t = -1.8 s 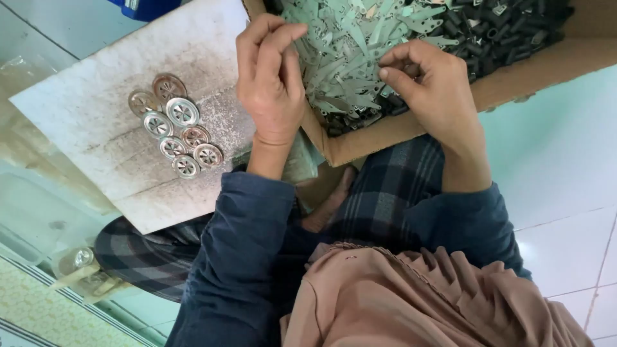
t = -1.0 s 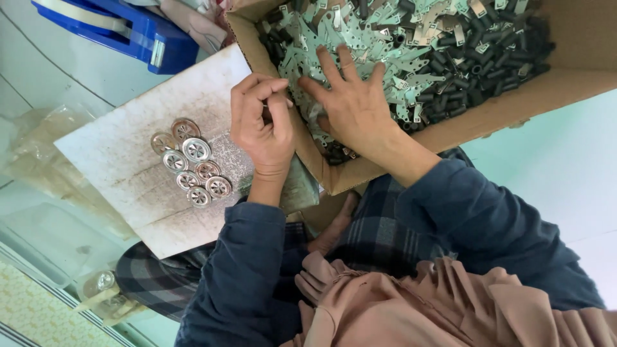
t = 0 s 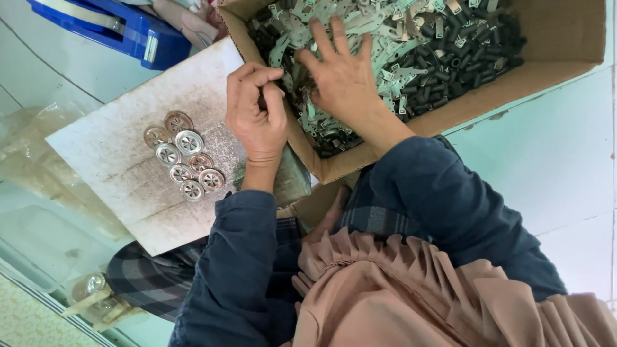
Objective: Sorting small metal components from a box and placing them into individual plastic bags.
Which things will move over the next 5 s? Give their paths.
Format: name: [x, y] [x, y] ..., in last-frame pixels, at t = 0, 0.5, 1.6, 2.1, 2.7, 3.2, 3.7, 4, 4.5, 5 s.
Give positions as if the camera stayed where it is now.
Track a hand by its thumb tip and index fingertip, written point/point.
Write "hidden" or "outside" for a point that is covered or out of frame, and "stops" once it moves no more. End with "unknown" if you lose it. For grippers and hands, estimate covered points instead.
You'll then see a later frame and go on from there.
right hand: [316, 90]/[301, 52] [332, 29]/outside outside outside [332, 47]/[321, 31] [332, 77]/[324, 40] outside [349, 10]/outside [303, 73]/[319, 57] [316, 88]/[326, 42]

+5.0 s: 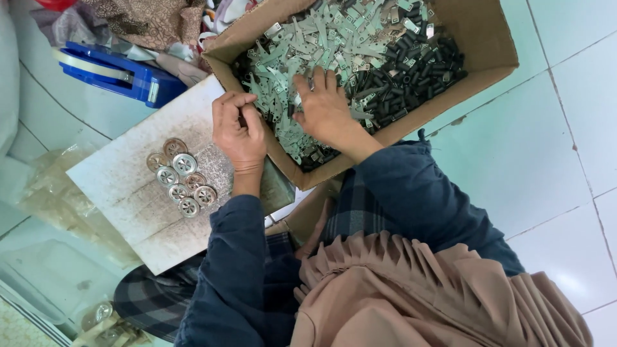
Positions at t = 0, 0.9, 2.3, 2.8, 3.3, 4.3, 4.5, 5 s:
right hand: [295, 113]/[300, 76] [290, 86]/[283, 63] [310, 98]/[293, 80] [349, 57]/[346, 35] [382, 113]/[371, 92] [327, 87]/[315, 79] [335, 53]/[322, 46] [337, 95]/[321, 65]

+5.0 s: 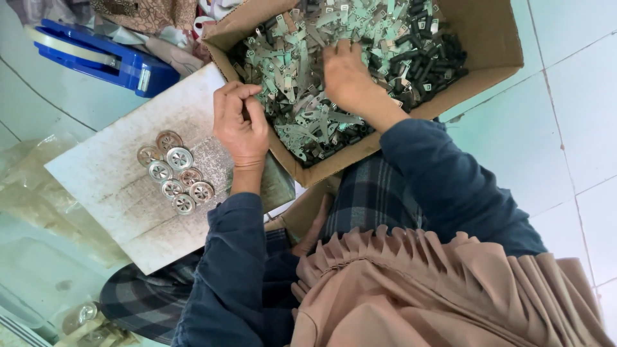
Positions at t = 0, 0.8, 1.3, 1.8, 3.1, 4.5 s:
left hand: [246, 95]/[258, 89] [245, 95]/[257, 89] [245, 94]/[257, 88] [244, 96]/[257, 90] [306, 97]/[308, 89] [310, 96]/[301, 74]
right hand: [341, 90]/[323, 58] [361, 64]/[362, 36] [331, 96]/[317, 85] [321, 78]/[315, 71] [312, 97]/[307, 85] [314, 123]/[306, 96]

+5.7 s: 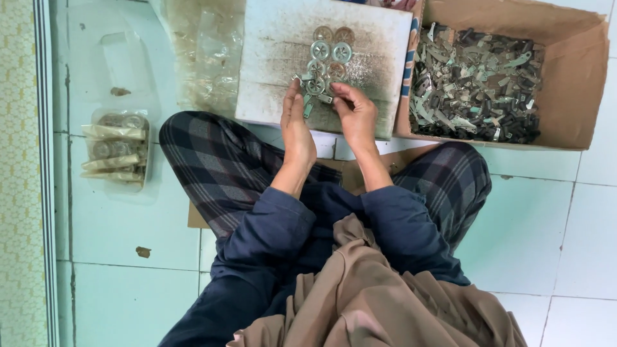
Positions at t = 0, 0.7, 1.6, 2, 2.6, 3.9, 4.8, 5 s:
bunch of small metal tabs: hidden hidden [455, 83] [453, 84] [457, 82] [343, 83] [330, 99] [330, 99]
left hand: [298, 100]/[293, 81] [441, 101]/[449, 88] [456, 79]/[463, 66] [451, 78]/[453, 72] [451, 73]/[457, 68] [333, 82]/[329, 69] [216, 70]/[202, 56] [204, 65]/[199, 58]
right hand: [335, 98]/[330, 85] [457, 92]/[459, 84] [468, 82]/[471, 75] [477, 78]/[477, 68] [491, 70]/[482, 63] [358, 84]/[358, 60] [231, 75]/[216, 76] [231, 79]/[217, 80]

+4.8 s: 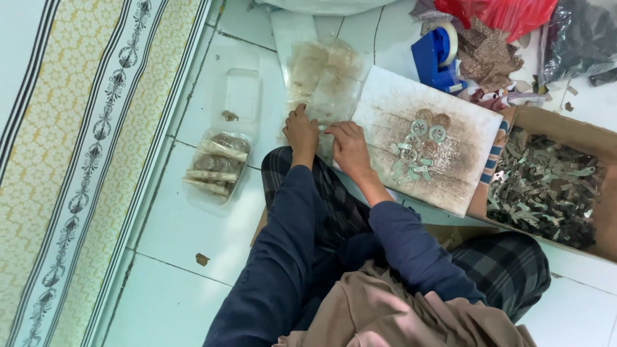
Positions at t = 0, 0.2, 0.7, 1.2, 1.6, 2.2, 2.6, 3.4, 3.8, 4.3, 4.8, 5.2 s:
clear plastic bag: [310, 92] [311, 90] [318, 85] [375, 200] [392, 221] [376, 214] [386, 201] [403, 186] [416, 199] [420, 207] [413, 194] [432, 160]
left hand: [313, 120]/[303, 106] [307, 115]/[304, 108] [299, 99]/[301, 92] [361, 190]/[375, 172] [399, 204]/[402, 185] [400, 222]/[409, 200] [404, 205]/[409, 184] [413, 193]/[417, 171] [418, 203]/[413, 169] [407, 209]/[408, 170] [396, 168]/[413, 154] [404, 138]/[420, 145]
right hand: [337, 133]/[324, 131] [335, 136]/[324, 134] [339, 133]/[330, 130] [419, 163]/[399, 154] [432, 228]/[439, 209] [408, 227]/[409, 220] [410, 221]/[420, 203] [414, 210]/[427, 194] [434, 207]/[446, 193] [451, 205]/[463, 196] [454, 142]/[453, 136] [417, 133]/[426, 130]

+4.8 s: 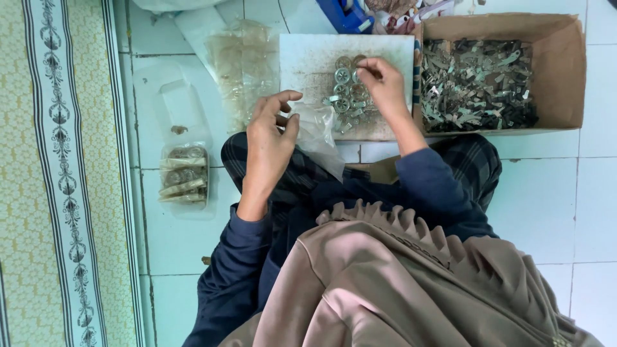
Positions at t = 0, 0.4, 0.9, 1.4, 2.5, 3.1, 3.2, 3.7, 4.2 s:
clear plastic bag: [316, 135] [311, 99] [313, 94] [298, 77] [300, 87] [308, 83] [312, 76] [311, 68] [303, 93]
silver slotted metal disc: [342, 75] [341, 77] [349, 60] hidden hidden hidden hidden hidden hidden
brass slotted metal disc: [343, 63] [343, 63] [343, 63] [343, 63] [343, 73] [346, 51] [327, 60] hidden hidden
left hand: [295, 118]/[299, 100] [283, 89]/[291, 91] [291, 88]/[303, 65] [274, 92]/[281, 58] [282, 97]/[285, 69] [293, 92]/[298, 60] [298, 90]/[304, 57] [293, 82]/[293, 45] [296, 103]/[291, 72]
right hand: [357, 75]/[356, 69] [340, 77]/[348, 71] [347, 60]/[356, 54] [345, 48]/[346, 41] [338, 77]/[349, 65] [346, 52]/[354, 47] [330, 60]/[335, 54] [330, 51]/[326, 40] [353, 69]/[362, 57]

